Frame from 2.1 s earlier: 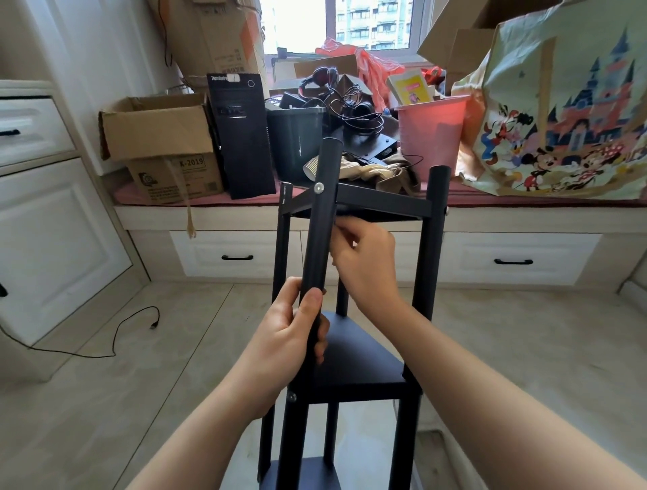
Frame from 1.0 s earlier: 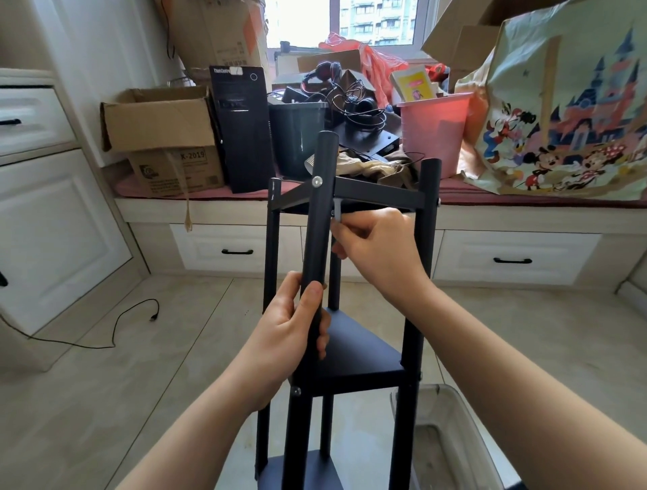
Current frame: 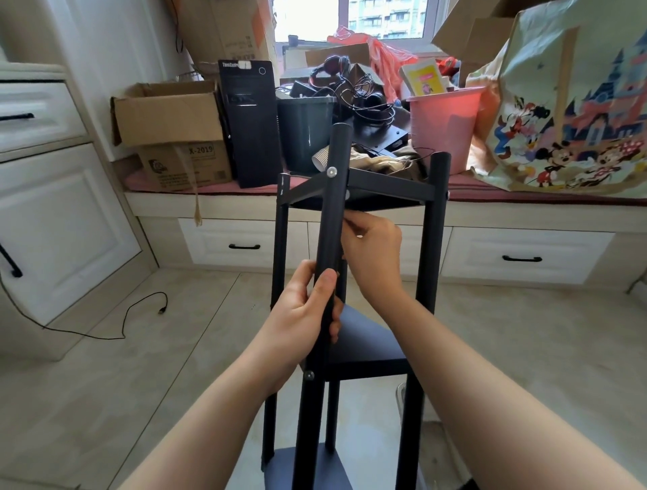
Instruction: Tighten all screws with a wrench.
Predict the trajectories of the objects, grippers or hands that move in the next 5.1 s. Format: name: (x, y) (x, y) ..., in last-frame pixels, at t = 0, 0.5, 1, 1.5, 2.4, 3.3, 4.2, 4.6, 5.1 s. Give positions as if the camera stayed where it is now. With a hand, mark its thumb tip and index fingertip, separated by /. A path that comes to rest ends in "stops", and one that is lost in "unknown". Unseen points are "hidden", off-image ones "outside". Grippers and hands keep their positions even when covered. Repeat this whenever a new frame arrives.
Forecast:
black three-tier shelf rack: (362, 341) (359, 341) (356, 343) (342, 339) (348, 338) (349, 337) (348, 335) (348, 336) (340, 333)
small silver wrench: (347, 202) (361, 218) (336, 212) (333, 210) (382, 317) (355, 377) (345, 356) (339, 358) (337, 357)
left hand: (333, 268)/(341, 276) (335, 282)/(333, 259) (334, 307)/(330, 290) (321, 374)/(324, 375) (333, 382)/(343, 369) (324, 377)/(323, 358) (325, 376)/(325, 352) (325, 377)/(325, 353) (313, 375)/(314, 349)
right hand: (338, 215)/(331, 224) (357, 234)/(347, 241) (333, 236)/(325, 240) (330, 233)/(321, 235) (379, 331)/(372, 335) (364, 388)/(351, 402) (353, 361)/(342, 364) (340, 363)/(332, 376) (322, 358)/(313, 370)

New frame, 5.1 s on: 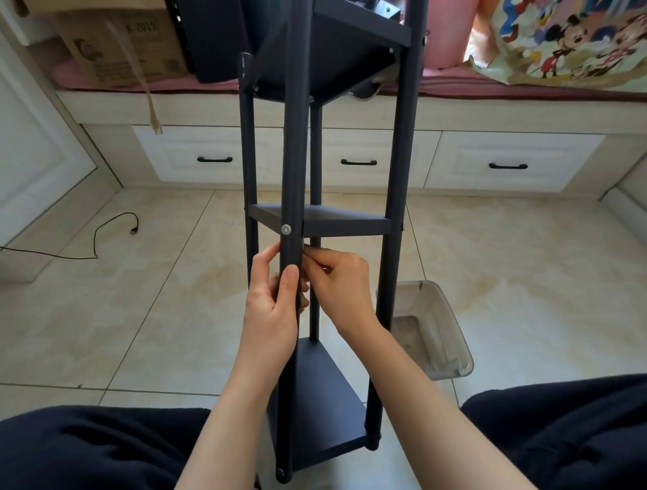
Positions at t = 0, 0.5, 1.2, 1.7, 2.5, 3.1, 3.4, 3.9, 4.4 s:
small silver wrench: (317, 248) (316, 248) (307, 248) (304, 244) (317, 251) (305, 250) (297, 247) (295, 247) (376, 228)
left hand: (291, 263)/(291, 237) (292, 262)/(291, 236) (292, 263)/(293, 237) (291, 264)/(292, 238) (294, 265)/(295, 239) (289, 264)/(291, 243) (286, 265)/(288, 244) (281, 265)/(281, 243) (280, 266)/(279, 244)
right hand: (301, 250)/(292, 263) (319, 255)/(309, 261) (309, 252)/(302, 255) (303, 250)/(298, 249) (321, 258)/(311, 271) (308, 257)/(302, 274) (296, 257)/(292, 268) (297, 257)/(292, 257) (380, 240)/(368, 248)

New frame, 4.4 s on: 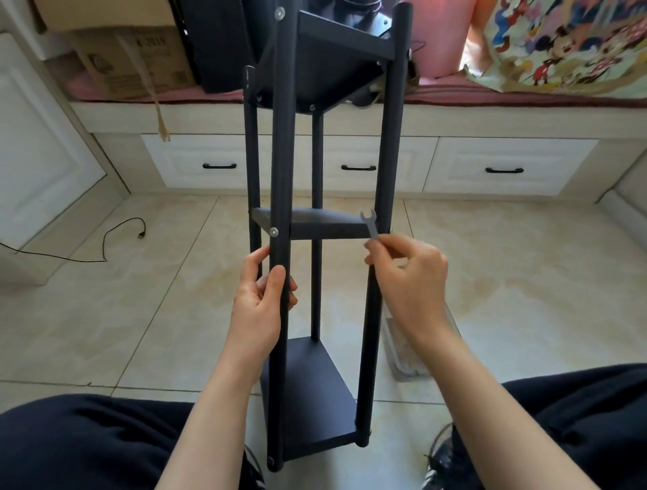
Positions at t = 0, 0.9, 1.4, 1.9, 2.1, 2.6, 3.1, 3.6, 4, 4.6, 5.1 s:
black three-tier shelf rack: (313, 222) (323, 224) (308, 220) (308, 224) (306, 228) (300, 228) (303, 226) (300, 225) (299, 224) (303, 224) (307, 225)
small silver wrench: (371, 226) (377, 177) (348, 161) (308, 158) (309, 146) (302, 134) (360, 220) (319, 256) (310, 249) (313, 245) (302, 246)
left hand: (282, 262)/(281, 241) (284, 273)/(267, 231) (260, 262)/(245, 231) (298, 279)/(309, 266) (303, 284)/(313, 281) (312, 286)/(307, 279) (307, 280)/(305, 271) (299, 280)/(295, 268) (298, 280)/(295, 269) (300, 280)/(298, 268) (292, 281)/(294, 270)
right hand: (374, 237)/(363, 245) (377, 194)/(372, 193) (342, 178)/(340, 180) (306, 177)/(302, 176) (309, 163)/(302, 166) (304, 160)/(292, 163) (362, 236)/(354, 238) (318, 266)/(316, 268) (308, 258)/(303, 265) (315, 248)/(307, 254) (298, 251)/(293, 248)

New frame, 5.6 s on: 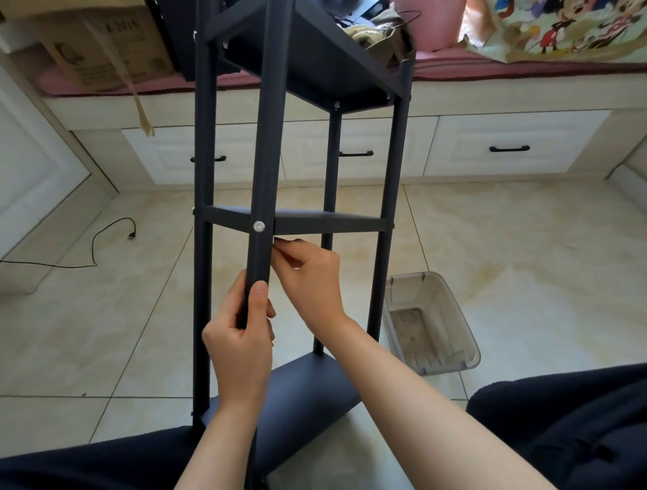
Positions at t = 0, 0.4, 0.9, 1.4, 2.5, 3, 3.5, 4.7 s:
small silver wrench: (281, 247) (271, 248) (268, 246) (258, 249) (276, 248) (275, 246) (266, 244) (378, 237)
left hand: (257, 280)/(274, 271) (244, 285)/(259, 280) (243, 282)/(261, 284) (239, 286)/(251, 279) (249, 287)/(263, 278) (250, 284)/(265, 279) (248, 286)/(259, 273) (256, 291)/(268, 289)
right hand: (272, 245)/(268, 248) (276, 259)/(268, 262) (276, 252)/(270, 264) (263, 258)/(254, 259) (280, 258)/(274, 265) (278, 254)/(271, 262) (267, 251)/(261, 255) (371, 249)/(369, 251)

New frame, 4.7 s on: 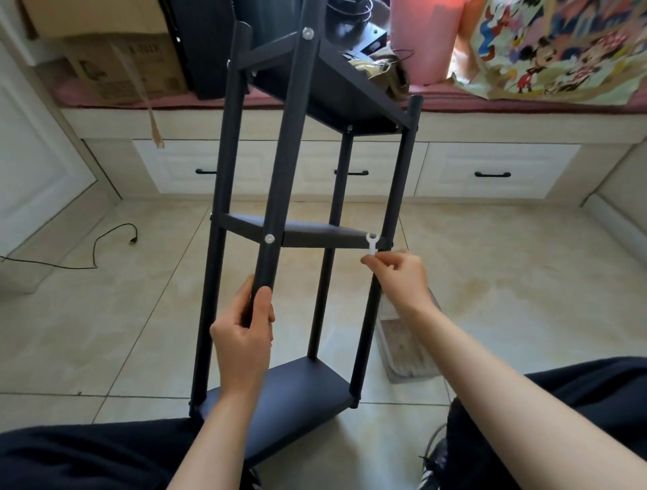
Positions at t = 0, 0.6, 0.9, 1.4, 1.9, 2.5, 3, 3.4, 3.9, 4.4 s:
black three-tier shelf rack: (299, 234) (296, 237) (302, 240) (294, 244) (289, 257) (274, 258) (280, 253) (287, 242) (304, 239) (290, 238)
small silver wrench: (372, 245) (370, 204) (378, 221) (371, 210) (356, 214) (322, 214) (291, 203) (274, 191) (278, 179) (309, 205)
left hand: (266, 285)/(276, 285) (254, 297)/(250, 304) (243, 294)/(231, 274) (213, 299)/(204, 282) (208, 312)/(211, 304) (213, 335)/(175, 308) (331, 294)/(316, 271) (310, 289)/(301, 270) (309, 285)/(294, 263) (274, 283)/(271, 273)
right hand: (366, 256)/(364, 258) (361, 213)/(368, 212) (377, 237)/(379, 235) (369, 226)/(364, 227) (354, 231)/(350, 230) (321, 230)/(317, 229) (289, 218)/(283, 219) (274, 208)/(272, 205) (281, 194)/(279, 199) (317, 217)/(308, 228)

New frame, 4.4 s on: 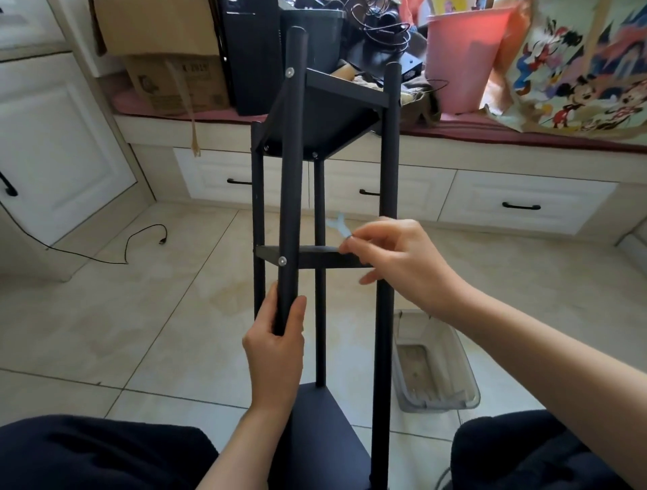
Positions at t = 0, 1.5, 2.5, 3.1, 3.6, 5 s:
black three-tier shelf rack: (318, 257) (323, 258) stops
small silver wrench: (342, 227) (319, 276) (311, 273) (326, 280) stops
left hand: (300, 298)/(297, 289) (301, 292)/(309, 274) (303, 297)/(304, 274) (307, 298)/(304, 274) (309, 297)/(310, 275) (304, 297)/(304, 277)
right hand: (348, 240)/(338, 249) (323, 279)/(318, 290) (309, 276)/(304, 279) (328, 288)/(323, 301) (330, 281)/(334, 310) (321, 285)/(313, 295)

